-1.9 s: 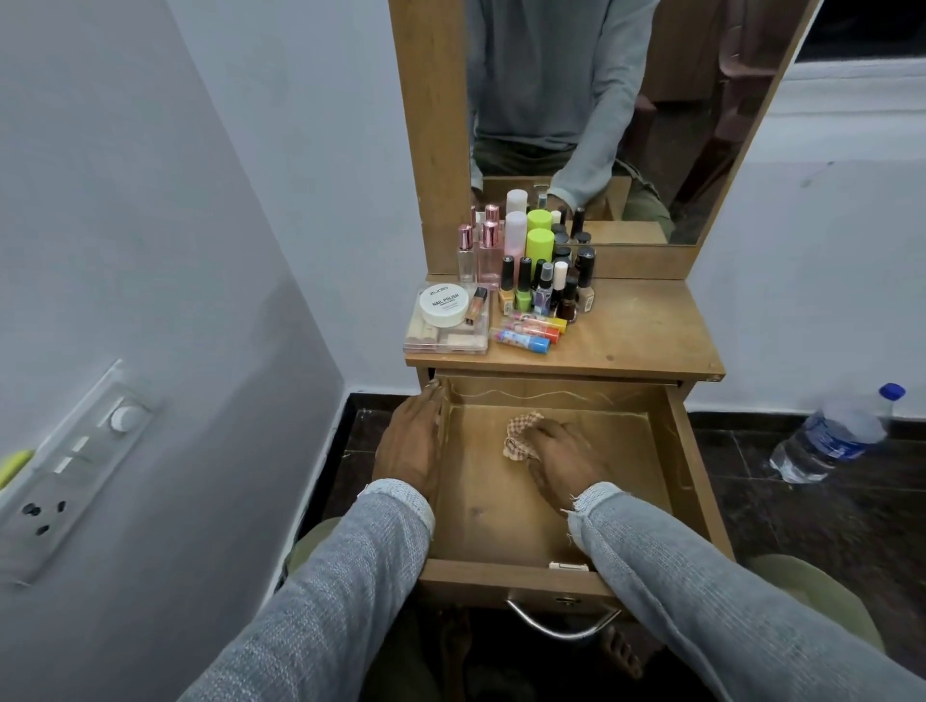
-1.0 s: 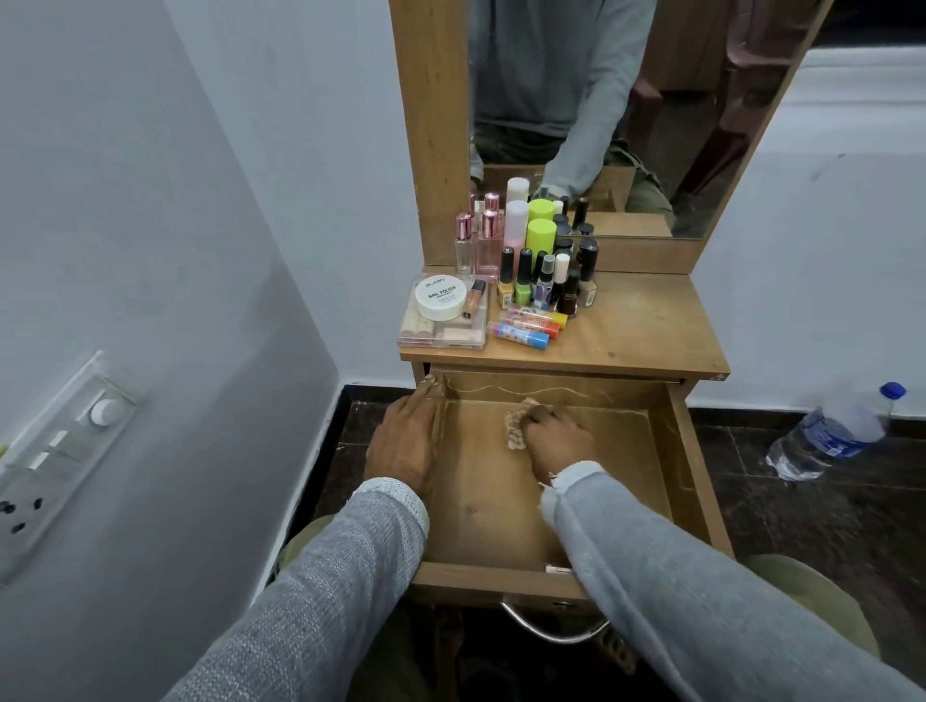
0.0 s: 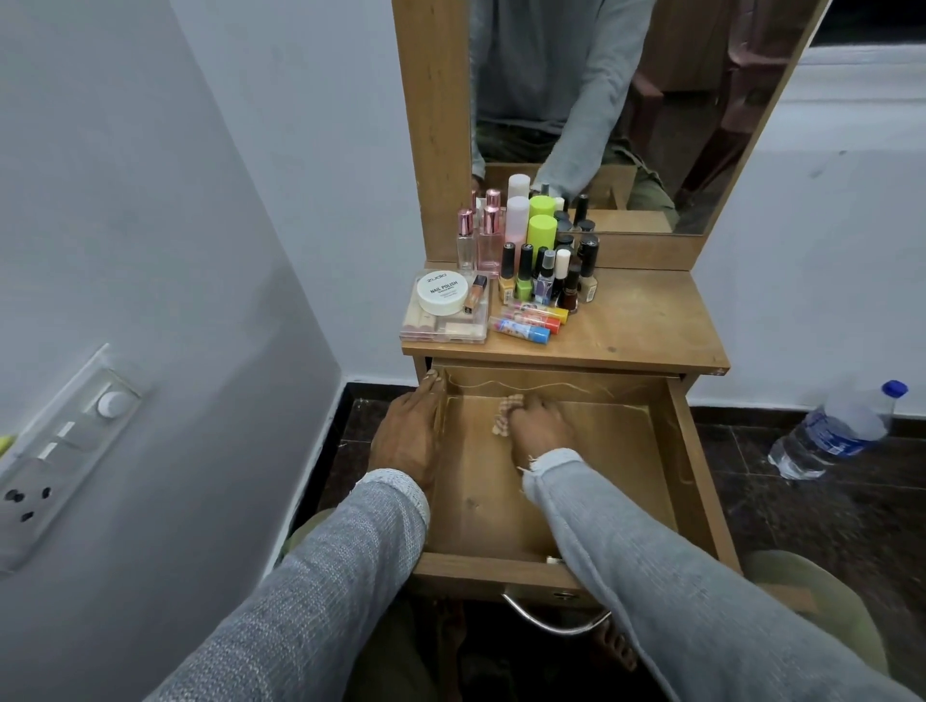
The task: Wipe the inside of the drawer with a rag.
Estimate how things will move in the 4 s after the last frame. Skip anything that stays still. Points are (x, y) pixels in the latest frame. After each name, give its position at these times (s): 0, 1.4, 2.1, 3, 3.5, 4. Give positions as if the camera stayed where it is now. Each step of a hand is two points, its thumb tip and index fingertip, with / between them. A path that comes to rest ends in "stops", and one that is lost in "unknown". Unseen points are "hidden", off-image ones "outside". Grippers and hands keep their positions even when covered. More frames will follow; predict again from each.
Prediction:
checkered beige rag: (506, 414) (452, 402) (468, 411) (598, 420) (610, 416) (613, 436)
right hand: (522, 433)/(517, 409) (457, 424)/(454, 400) (477, 415)/(481, 393) (605, 451)/(613, 414) (609, 445)/(615, 423) (619, 465)/(622, 435)

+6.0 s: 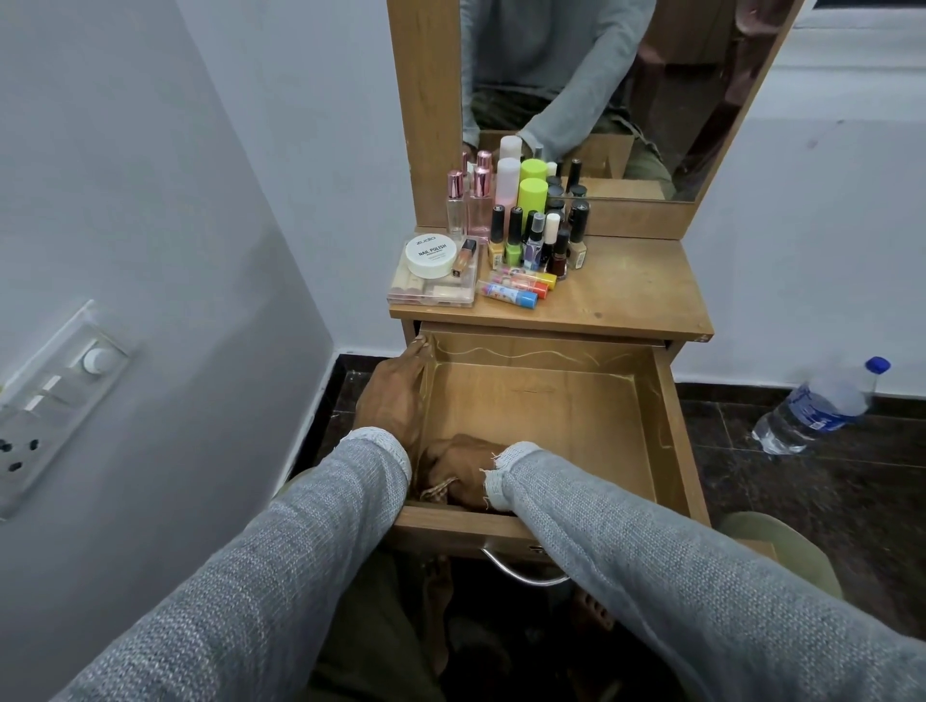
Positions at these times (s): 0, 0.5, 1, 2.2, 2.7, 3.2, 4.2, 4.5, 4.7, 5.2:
checkered beige rag: hidden hidden (518, 497) (588, 416) (483, 384) (448, 423) (438, 485) (434, 483) (436, 439) (430, 488)

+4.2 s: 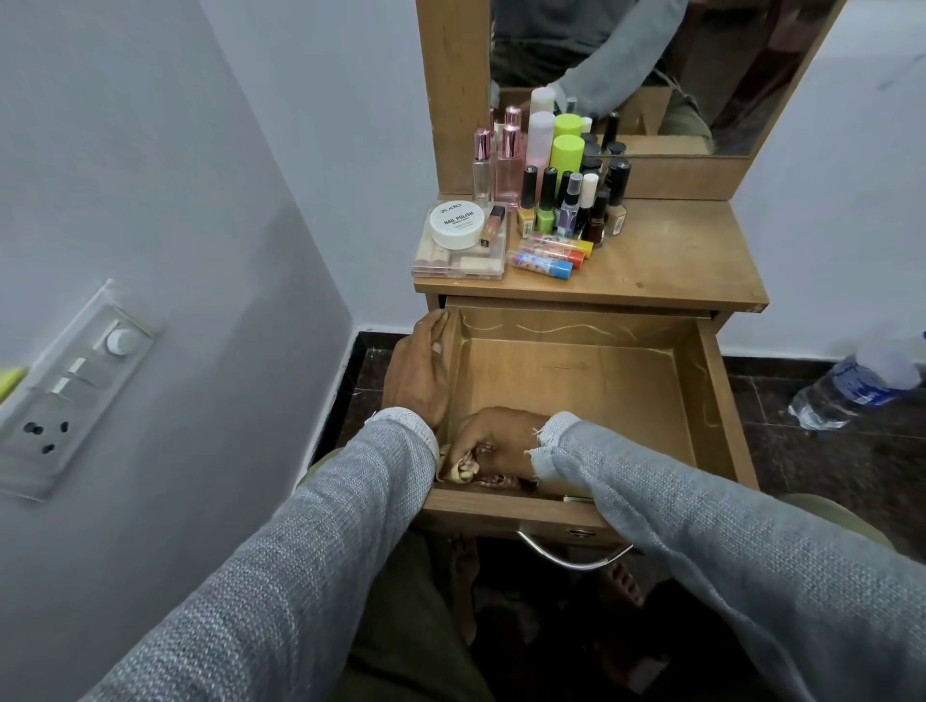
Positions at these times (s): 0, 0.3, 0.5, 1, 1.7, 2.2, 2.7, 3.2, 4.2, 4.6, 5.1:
checkered beige rag: (469, 466) (464, 464) (465, 419) (460, 469) (463, 442) (468, 364) (468, 334) (478, 337) (519, 338) (521, 337) (527, 345)
left hand: (432, 341)/(438, 312) (431, 344)/(436, 312) (430, 346)/(435, 312) (429, 349)/(438, 311) (430, 348)/(437, 313) (442, 341)/(444, 313) (448, 340)/(448, 313) (441, 345)/(441, 313) (448, 346)/(445, 312) (454, 341)/(451, 313) (445, 349)/(443, 319)
right hand: (473, 461)/(448, 465) (473, 452)/(457, 457) (464, 413)/(461, 403) (475, 457)/(472, 465) (467, 433)/(467, 421) (486, 367)/(469, 349) (492, 363)/(473, 338) (493, 360)/(476, 343) (483, 361)/(480, 355) (488, 357)/(479, 347) (555, 367)/(530, 346)

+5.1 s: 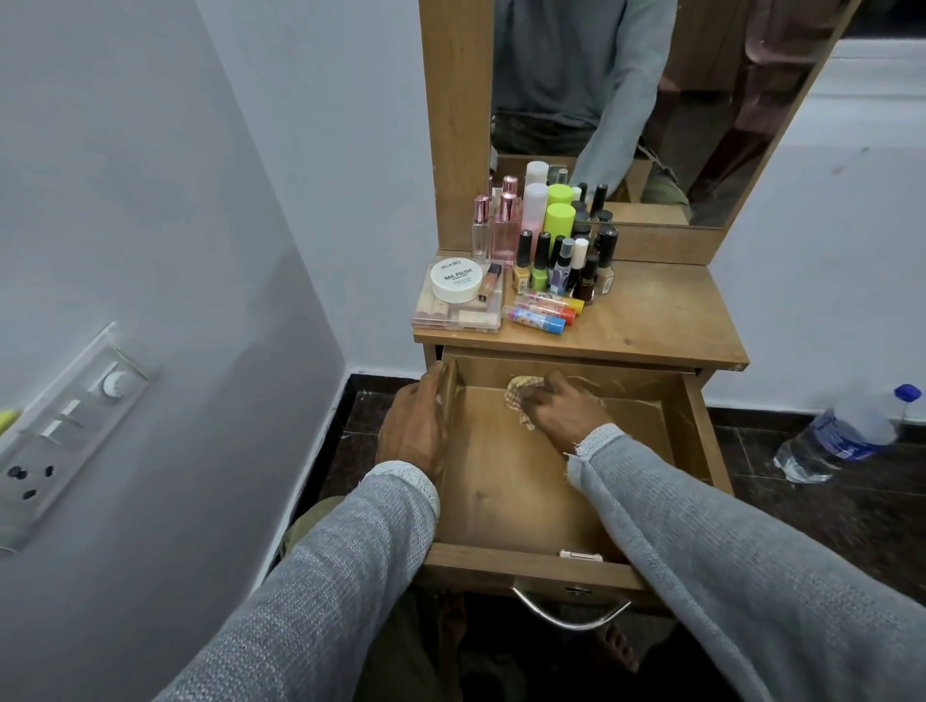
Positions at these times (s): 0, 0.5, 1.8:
right hand: (548, 418)/(524, 396) (542, 416)/(515, 390) (466, 414)/(464, 406)

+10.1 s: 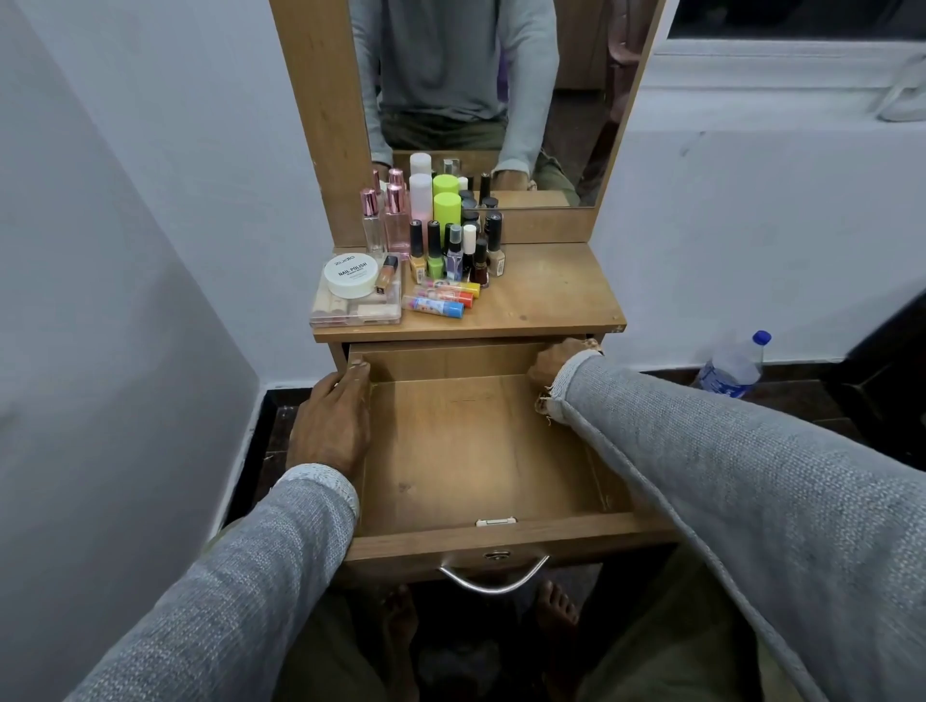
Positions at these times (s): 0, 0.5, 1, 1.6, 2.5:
checkered beige rag: hidden hidden (511, 409) (530, 386) (530, 387)

